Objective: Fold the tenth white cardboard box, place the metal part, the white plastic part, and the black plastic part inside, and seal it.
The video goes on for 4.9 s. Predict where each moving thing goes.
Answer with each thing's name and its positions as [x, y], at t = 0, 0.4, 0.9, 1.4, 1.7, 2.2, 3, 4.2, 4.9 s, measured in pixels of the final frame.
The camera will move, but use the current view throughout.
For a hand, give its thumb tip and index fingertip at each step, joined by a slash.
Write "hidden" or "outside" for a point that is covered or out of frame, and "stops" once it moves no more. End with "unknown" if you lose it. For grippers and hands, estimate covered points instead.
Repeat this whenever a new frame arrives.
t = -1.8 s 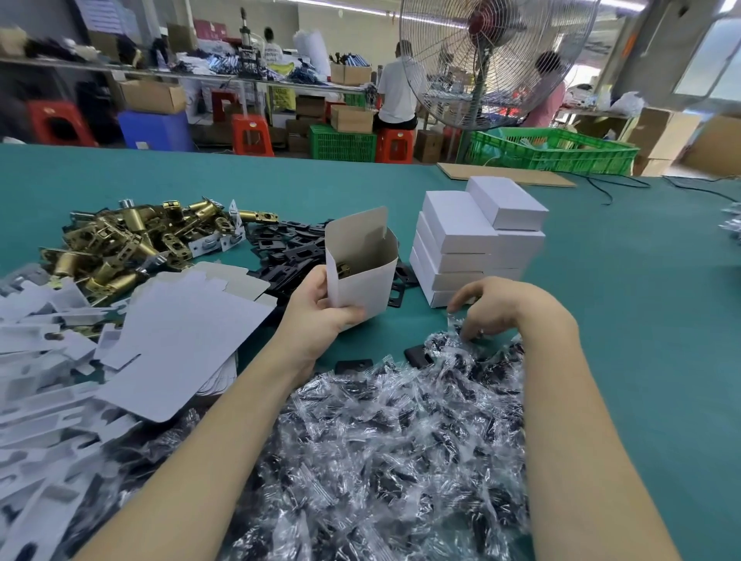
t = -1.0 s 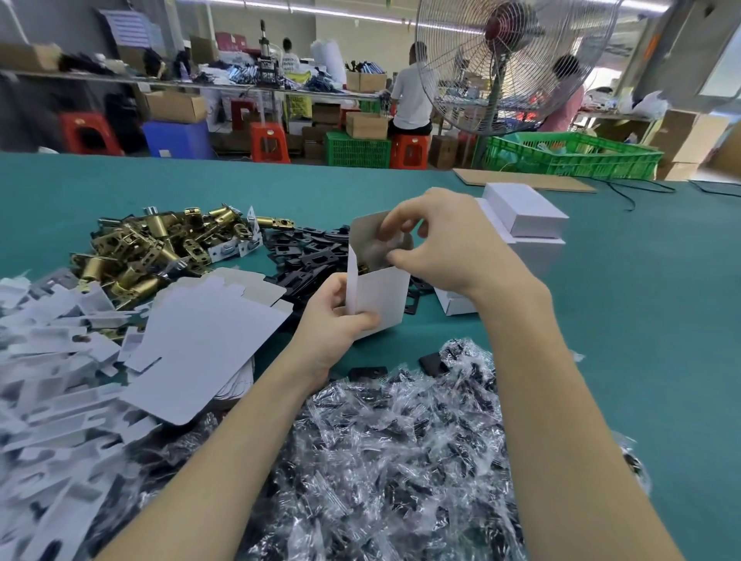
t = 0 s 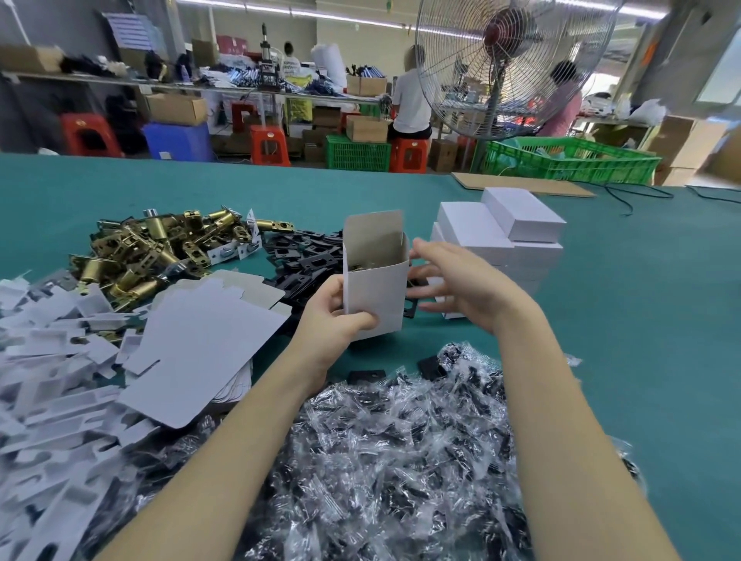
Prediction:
white cardboard box: [375, 289] [369, 284] [379, 298] [375, 302] [377, 305] [381, 302] [400, 307] [390, 306] [395, 312]
left hand: [378, 324]/[372, 284] [374, 318]/[374, 280] [344, 255]/[391, 264] [356, 268]/[388, 278] [353, 258]/[386, 273] [356, 257]/[386, 261] [395, 290]/[384, 284] [380, 275]/[372, 270] [385, 280]/[381, 282]
right hand: [410, 239]/[401, 261] [388, 235]/[362, 286] [398, 271]/[387, 285] [410, 222]/[359, 282] [383, 241]/[356, 272] [391, 279]/[378, 280] [389, 251]/[396, 240] [408, 267]/[367, 223] [395, 231]/[360, 243]

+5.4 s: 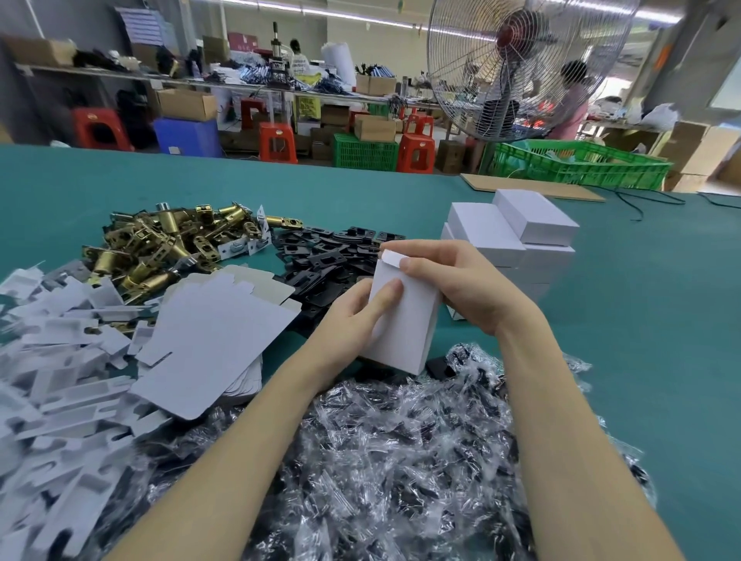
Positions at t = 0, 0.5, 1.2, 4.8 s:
white cardboard box: [404, 312] [405, 314] [406, 317] [554, 334]
left hand: [399, 279]/[404, 290] [404, 284]/[411, 295] [402, 279]/[414, 289] [453, 295]/[444, 300]

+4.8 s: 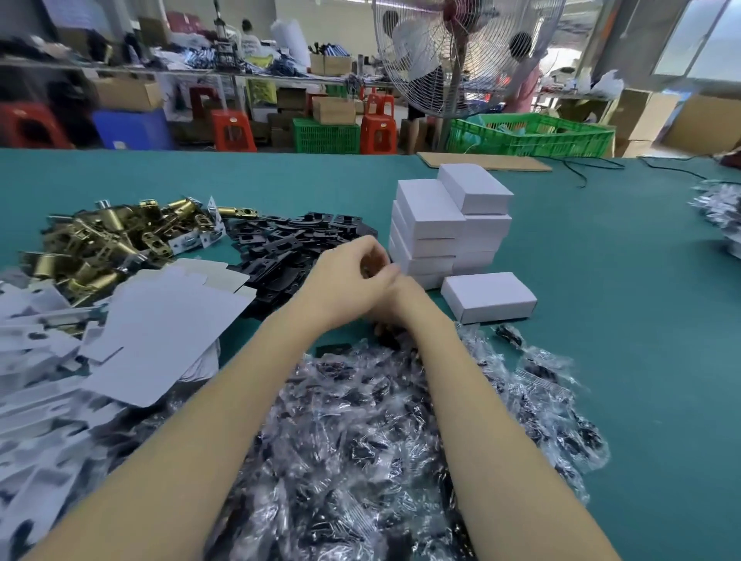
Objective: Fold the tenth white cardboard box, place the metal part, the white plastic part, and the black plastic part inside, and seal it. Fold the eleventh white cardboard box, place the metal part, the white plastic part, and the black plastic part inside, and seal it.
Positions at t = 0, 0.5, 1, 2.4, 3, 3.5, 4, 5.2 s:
white cardboard box: [168, 330] [168, 330] [168, 330] [309, 236] [316, 239] [317, 266] [322, 256] [316, 256]
left hand: [397, 268]/[389, 273] [343, 305]/[345, 316] [301, 297]/[253, 298] [349, 279]/[279, 224] [347, 278]/[308, 231] [339, 259]/[329, 250] [311, 249]/[309, 233] [300, 238]/[280, 199]

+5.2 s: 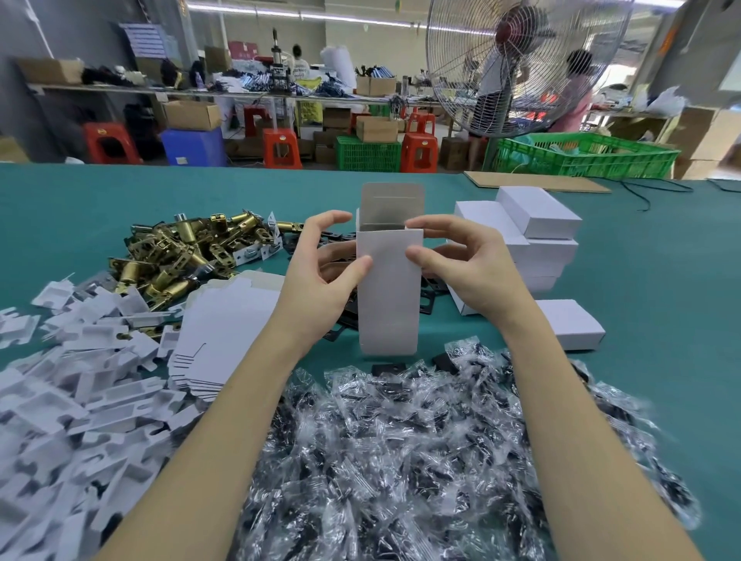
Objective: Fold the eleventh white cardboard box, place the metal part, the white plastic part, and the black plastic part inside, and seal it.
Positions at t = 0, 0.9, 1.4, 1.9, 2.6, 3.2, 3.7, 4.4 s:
white cardboard box: [389, 278] [394, 285] [423, 286] [426, 287] [431, 294] [428, 298] stops
left hand: [368, 257]/[352, 219] [353, 233]/[360, 229] [370, 228]/[371, 218] [373, 236]/[387, 215] [378, 239]/[390, 219] [382, 235]/[381, 226] [381, 240]/[389, 219] [378, 248]/[388, 229]
right hand: [409, 250]/[407, 225] [401, 244]/[395, 225] [406, 230]/[399, 216] [403, 229]/[414, 223] [405, 229]/[415, 228] [390, 253]/[401, 232] [390, 246]/[395, 212] [404, 230]/[405, 222]

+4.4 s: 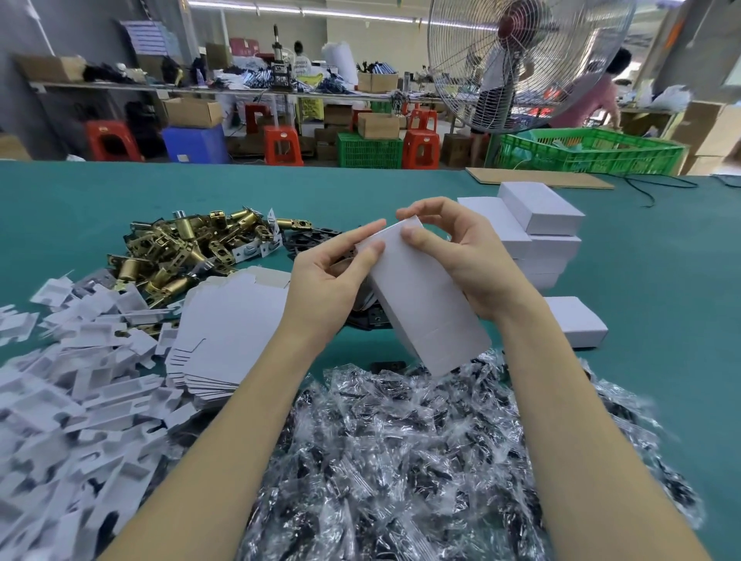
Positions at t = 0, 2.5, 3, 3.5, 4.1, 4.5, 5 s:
white cardboard box: [421, 295] hidden hidden [373, 288] [388, 287] [390, 287] [394, 282]
brass metal latch: hidden hidden [191, 246] [294, 215] [431, 205] [420, 205] [417, 214]
right hand: [403, 227]/[404, 218] [197, 275]/[171, 242] [204, 250]/[180, 228] [316, 197]/[306, 188] [457, 197]/[456, 177] [439, 168]/[448, 175] [423, 166]/[448, 184]

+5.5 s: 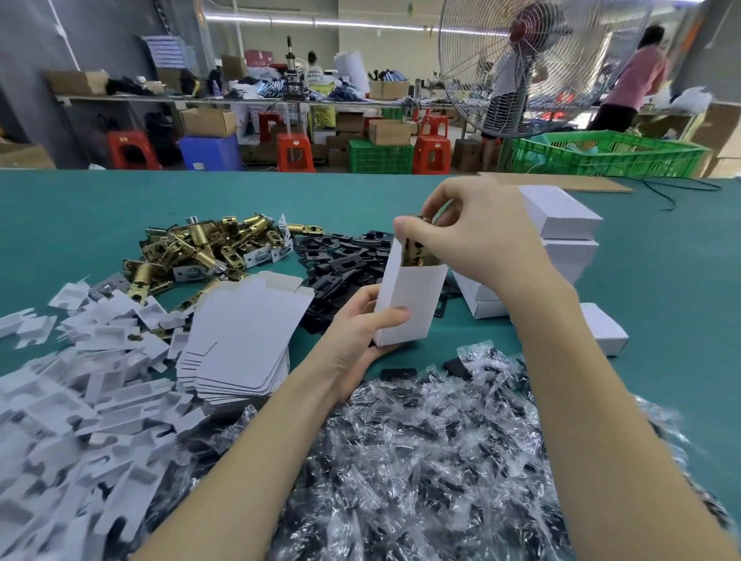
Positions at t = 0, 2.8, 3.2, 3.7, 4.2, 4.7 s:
white cardboard box: [410, 295] hidden hidden hidden [390, 284] [396, 287]
white plastic part: hidden hidden [163, 321] [224, 292] [400, 234] hidden
right hand: [395, 214]/[422, 222] [141, 350]/[114, 352] [178, 311]/[155, 310] [227, 280]/[235, 276] [418, 223]/[410, 219] [422, 263]/[387, 276]

